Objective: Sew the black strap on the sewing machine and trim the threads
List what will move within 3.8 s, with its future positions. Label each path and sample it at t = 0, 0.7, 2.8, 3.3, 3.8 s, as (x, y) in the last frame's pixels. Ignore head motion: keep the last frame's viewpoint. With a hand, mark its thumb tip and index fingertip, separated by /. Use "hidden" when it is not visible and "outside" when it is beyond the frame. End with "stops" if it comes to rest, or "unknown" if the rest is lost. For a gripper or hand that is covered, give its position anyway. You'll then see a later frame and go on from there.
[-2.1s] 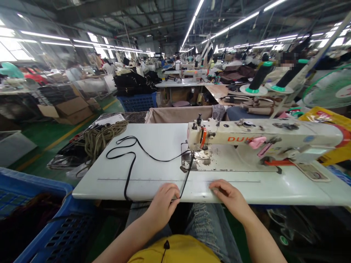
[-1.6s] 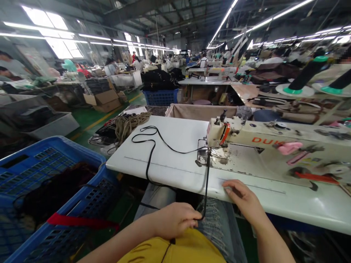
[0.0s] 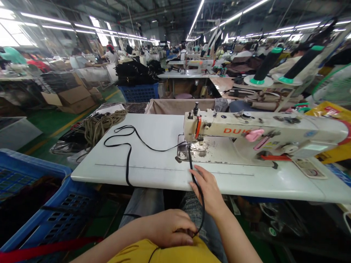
left hand: (195, 245)/(196, 242) (178, 202)/(184, 200) unknown
right hand: (192, 182)/(190, 171) (187, 166)/(184, 160) (189, 165)/(185, 159) (191, 164)/(187, 157) (214, 158)/(209, 153)

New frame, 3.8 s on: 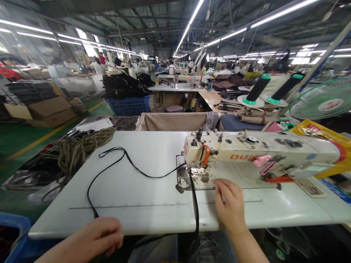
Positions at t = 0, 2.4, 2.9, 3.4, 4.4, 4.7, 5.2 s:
long black strap: (148, 175) (158, 166) (165, 169) (166, 178) (161, 174) stops
right hand: (221, 187)/(215, 181) (333, 153)/(334, 158) (183, 193)/(184, 187) (187, 217)/(188, 218) (183, 225)/(181, 232) (187, 226)/(186, 234) (191, 225)/(194, 238)

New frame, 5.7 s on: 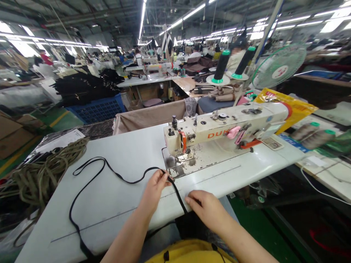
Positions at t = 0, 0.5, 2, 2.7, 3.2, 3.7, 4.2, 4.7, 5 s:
long black strap: (147, 171) (144, 171) (145, 177) (145, 177) (144, 177) (145, 177) (143, 177) stops
pink thread snips: (240, 136) (240, 136) (201, 149) (198, 145) (197, 143) (200, 141) (202, 141) (198, 138) (195, 133)
right hand: (187, 197)/(192, 208) (232, 147)/(233, 142) (202, 150)/(200, 157) (200, 147)/(198, 155) (200, 147)/(197, 154) (201, 146)/(199, 153) (197, 142)/(196, 142) (191, 140)/(198, 147) (186, 137)/(194, 142)

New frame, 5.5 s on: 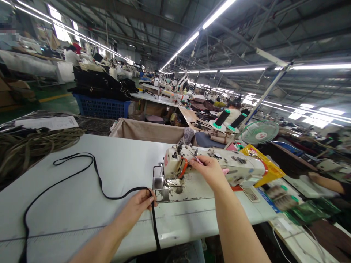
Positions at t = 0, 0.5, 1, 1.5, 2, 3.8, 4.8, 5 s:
long black strap: (129, 191) (130, 191) (130, 190) (130, 190) (131, 191) (121, 202) (124, 202) (123, 204)
pink thread snips: (198, 160) (201, 163) (204, 173) (220, 167) (203, 142) hidden (203, 194) (202, 192)
left hand: (156, 195)/(155, 197) (155, 195)/(155, 197) (155, 195)/(155, 198) (154, 195)/(155, 197) (156, 196)/(156, 198) (149, 192)/(147, 191) (150, 192)/(150, 189) (151, 193)/(150, 192)
right hand: (190, 159)/(192, 165) (196, 163)/(200, 169) (201, 173)/(201, 172) (215, 164)/(212, 168) (199, 139)/(199, 145) unknown

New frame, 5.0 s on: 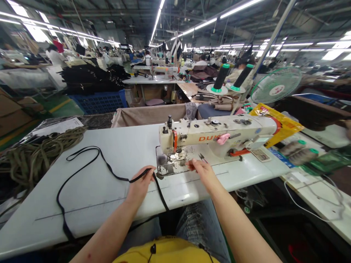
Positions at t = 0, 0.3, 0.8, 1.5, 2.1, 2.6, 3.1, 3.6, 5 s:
long black strap: (131, 181) (131, 182) (130, 182) (129, 173) (134, 168) (133, 162) (136, 155) stops
left hand: (153, 169)/(155, 169) (152, 169)/(154, 169) (152, 169)/(154, 168) (160, 167)/(164, 168) (165, 162)/(164, 167) (164, 155)/(164, 158) (165, 152)/(166, 154) stops
right hand: (192, 159)/(187, 165) (182, 153)/(179, 157) (179, 154)/(180, 159) (162, 189)/(158, 187) (170, 183)/(165, 178) (169, 176)/(165, 171) (170, 173)/(167, 168) (170, 173)/(167, 169) (171, 175)/(169, 171)

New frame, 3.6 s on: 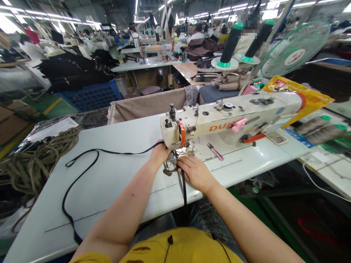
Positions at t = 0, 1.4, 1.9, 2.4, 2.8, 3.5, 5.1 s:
long black strap: (140, 153) (138, 152) (138, 152) (138, 157) (134, 158) (139, 124) (124, 139)
left hand: (170, 145)/(171, 145) (171, 145)/(169, 145) (169, 145)/(168, 144) (166, 142)/(167, 143) (158, 135)/(159, 136) (147, 125)/(146, 128) (87, 128)/(85, 131)

